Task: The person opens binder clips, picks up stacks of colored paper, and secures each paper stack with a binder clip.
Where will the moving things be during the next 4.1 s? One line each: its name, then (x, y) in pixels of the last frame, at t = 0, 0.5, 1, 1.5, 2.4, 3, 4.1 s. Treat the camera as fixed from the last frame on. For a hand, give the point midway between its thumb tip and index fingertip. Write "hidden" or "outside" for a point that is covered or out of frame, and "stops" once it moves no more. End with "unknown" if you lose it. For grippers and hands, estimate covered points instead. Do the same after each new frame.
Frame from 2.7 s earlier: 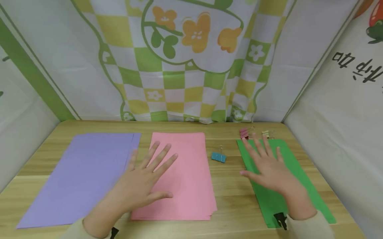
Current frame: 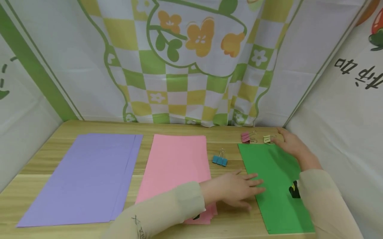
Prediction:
left hand: (252, 198) (257, 194) (266, 197) (268, 198) (266, 200) (264, 202) (245, 159)

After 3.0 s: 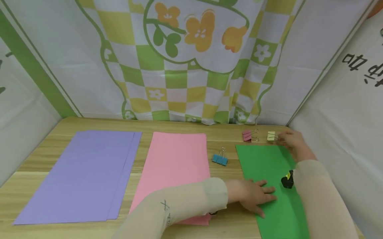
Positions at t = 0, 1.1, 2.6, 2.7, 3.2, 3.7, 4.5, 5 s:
green paper stack: (277, 190) (278, 191) (277, 190) (277, 190) (276, 188) (274, 185) (260, 180) (249, 174)
yellow binder clip: (272, 136) (275, 134) hidden hidden hidden (285, 133) (284, 121) (287, 115)
left hand: (265, 203) (246, 159) (240, 151) (240, 150) (239, 158) (242, 153) (226, 147) (211, 144)

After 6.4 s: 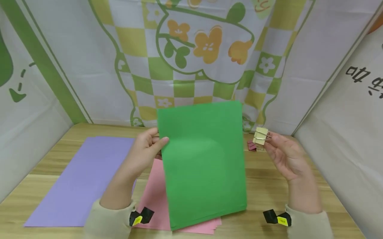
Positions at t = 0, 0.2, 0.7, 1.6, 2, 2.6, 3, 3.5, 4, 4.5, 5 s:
green paper stack: (203, 163) (200, 163) (197, 164) (200, 167) (201, 167) (203, 166) (209, 166) (224, 164) (236, 162) (252, 160) (260, 163)
yellow binder clip: (260, 136) (259, 138) (249, 143) (244, 149) (242, 149) (244, 148) (250, 146) (266, 144) (276, 143) (292, 142) (298, 145)
left hand: (166, 136) (162, 136) (159, 136) (163, 138) (164, 139) (164, 138) (169, 138) (182, 139) (194, 137) (204, 135) (221, 136)
right hand: (262, 136) (260, 137) (253, 143) (247, 147) (245, 147) (246, 146) (252, 144) (269, 141) (279, 141) (294, 140) (300, 143)

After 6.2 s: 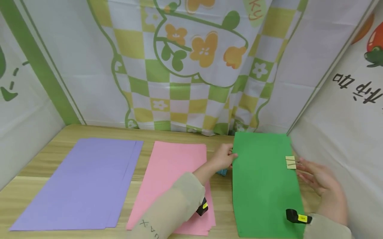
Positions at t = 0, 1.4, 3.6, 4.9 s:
green paper stack: (266, 183) (274, 197) (269, 196) (269, 196)
yellow binder clip: (291, 163) (290, 175) stops
left hand: (231, 153) (237, 167) (215, 159) (168, 172)
right hand: (290, 160) (286, 171) (293, 158) (273, 148)

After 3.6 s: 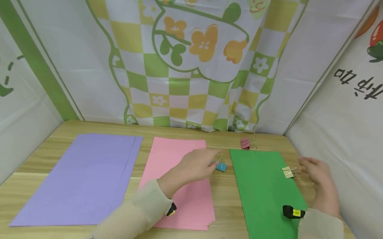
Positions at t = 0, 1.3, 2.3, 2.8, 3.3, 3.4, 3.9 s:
left hand: (215, 156) (168, 169) (168, 176) (168, 179) (168, 180) unknown
right hand: (293, 155) (272, 144) (259, 133) (256, 134) (249, 138) (247, 139) (245, 141)

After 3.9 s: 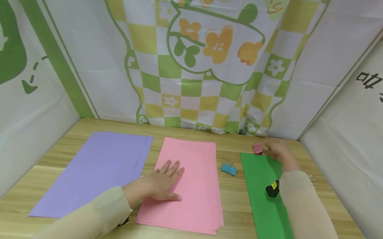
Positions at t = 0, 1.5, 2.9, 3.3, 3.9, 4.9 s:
pink binder clip: (258, 149) (267, 142) (278, 137) stops
right hand: (257, 145) (271, 140) (280, 139) (281, 139) (284, 139) (281, 139)

